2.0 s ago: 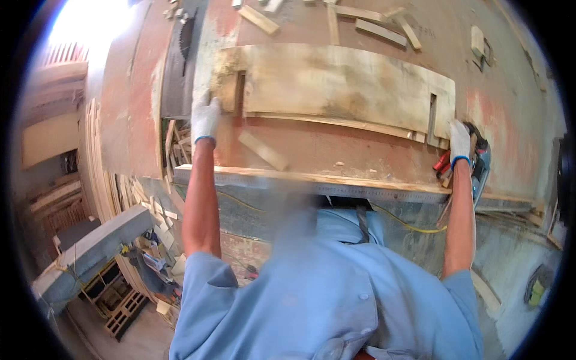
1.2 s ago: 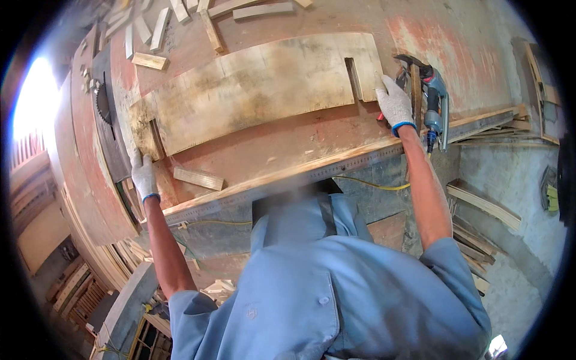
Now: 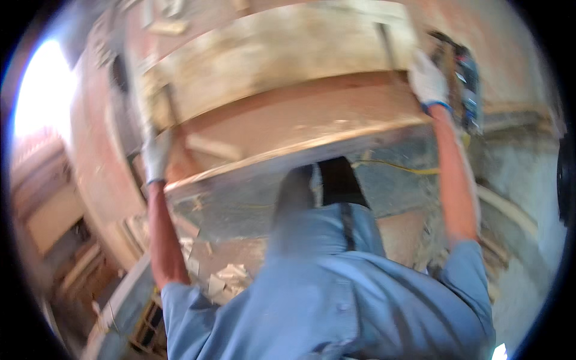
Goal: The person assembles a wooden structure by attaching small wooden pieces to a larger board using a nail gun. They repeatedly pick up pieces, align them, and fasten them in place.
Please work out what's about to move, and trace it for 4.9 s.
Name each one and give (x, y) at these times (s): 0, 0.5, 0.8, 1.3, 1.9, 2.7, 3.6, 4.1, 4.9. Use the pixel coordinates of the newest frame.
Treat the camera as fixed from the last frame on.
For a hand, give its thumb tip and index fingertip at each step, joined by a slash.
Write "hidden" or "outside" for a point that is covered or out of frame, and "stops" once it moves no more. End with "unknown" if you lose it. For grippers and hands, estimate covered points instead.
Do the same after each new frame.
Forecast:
slotted plywood board: (279, 49) (264, 49) (262, 49) (259, 56) (282, 50) (280, 50) (293, 37) (288, 40) (289, 42)
gray and red pneumatic nail gun: (468, 85) (468, 85) (468, 85) (468, 85) (468, 85) (468, 85) (468, 85) (469, 80) (442, 18)
left hand: (166, 130)/(151, 119) (169, 129)/(158, 113) (169, 127)/(158, 112) (171, 129)/(158, 115) (174, 110)/(148, 102) (174, 110)/(148, 102) (349, 16)/(339, 4) (345, 17)/(337, 6) (346, 20)/(338, 5)
right hand: (415, 64)/(416, 51) (428, 58)/(431, 49) (429, 57)/(434, 49) (410, 55)/(426, 49) (388, 60)/(419, 51) (389, 53)/(412, 54) (398, 65)/(420, 62) (463, 92)/(469, 91) (450, 40)/(448, 43)

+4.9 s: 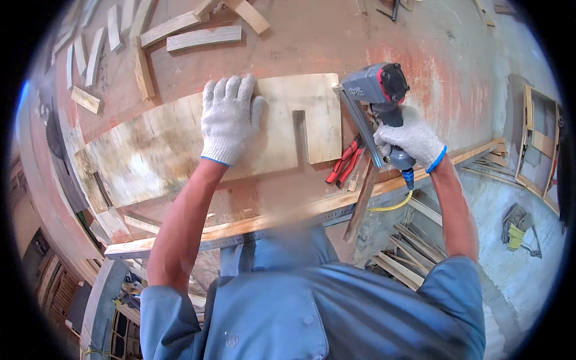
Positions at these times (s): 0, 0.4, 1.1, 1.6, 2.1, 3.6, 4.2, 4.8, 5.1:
gray and red pneumatic nail gun: (380, 106) (377, 112) (386, 143) (371, 105) (374, 147) (350, 161) (355, 111) (357, 119) (347, 129)
right hand: (380, 135)/(378, 132) (373, 137)/(375, 137) (380, 166)/(377, 161) (368, 130)/(366, 122) (370, 172)/(369, 167) (345, 182)/(346, 174) (345, 135)/(352, 138) (350, 150)/(349, 136) (342, 152)/(344, 143)

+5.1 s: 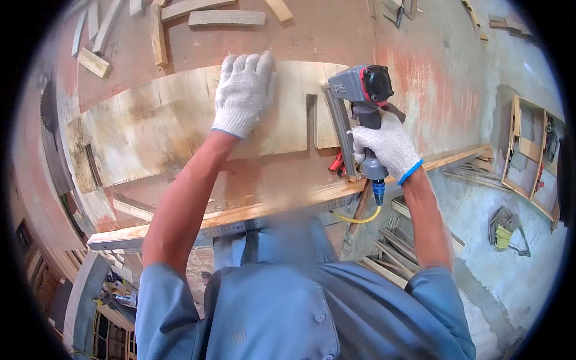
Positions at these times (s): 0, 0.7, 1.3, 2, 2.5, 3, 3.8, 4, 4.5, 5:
slotted plywood board: (198, 117) (187, 117) (185, 113) (202, 119) (183, 122) (158, 130) (133, 152) (126, 153) (115, 157) (114, 158)
gray and red pneumatic nail gun: (362, 108) (304, 79) (307, 84) (293, 84) (204, 94) (149, 112) (87, 143) stops
left hand: (273, 71)/(269, 51) (266, 64)/(255, 35) (85, 141)/(77, 136) (111, 149)/(95, 139) (114, 147)/(97, 138) (114, 145)/(97, 136) (115, 145)/(92, 141) (115, 146)/(95, 141) (112, 147)/(94, 142) (112, 150)/(95, 140)
right hand: (355, 130)/(354, 124) (302, 105)/(307, 107) (306, 100)/(313, 103) (287, 106)/(292, 103) (219, 123)/(226, 111) (162, 132)/(174, 139) (101, 158)/(110, 153) (96, 160)/(106, 144) (99, 158)/(108, 139) (98, 159)/(107, 139)

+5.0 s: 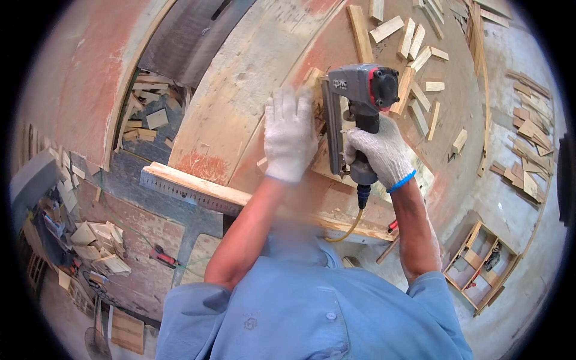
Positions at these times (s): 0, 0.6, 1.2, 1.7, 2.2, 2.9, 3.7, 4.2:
slotted plywood board: (360, 149) (382, 163) (360, 217) hidden hidden hidden hidden hidden
gray and red pneumatic nail gun: (360, 112) (385, 144) (366, 203) hidden hidden hidden hidden hidden
left hand: (306, 115)/(305, 89) (315, 109)/(305, 87) (338, 246)/(349, 226) (178, 280)/(167, 259) (88, 256)/(81, 238) (55, 258)/(52, 246) (39, 244)/(39, 237) (52, 227)/(55, 225)
right hand: (350, 134)/(349, 121) (383, 155)/(378, 153) (225, 314)/(225, 302) (172, 321)/(176, 316) (122, 306)/(125, 301) (89, 308)/(92, 306) (54, 289)/(55, 286) unknown

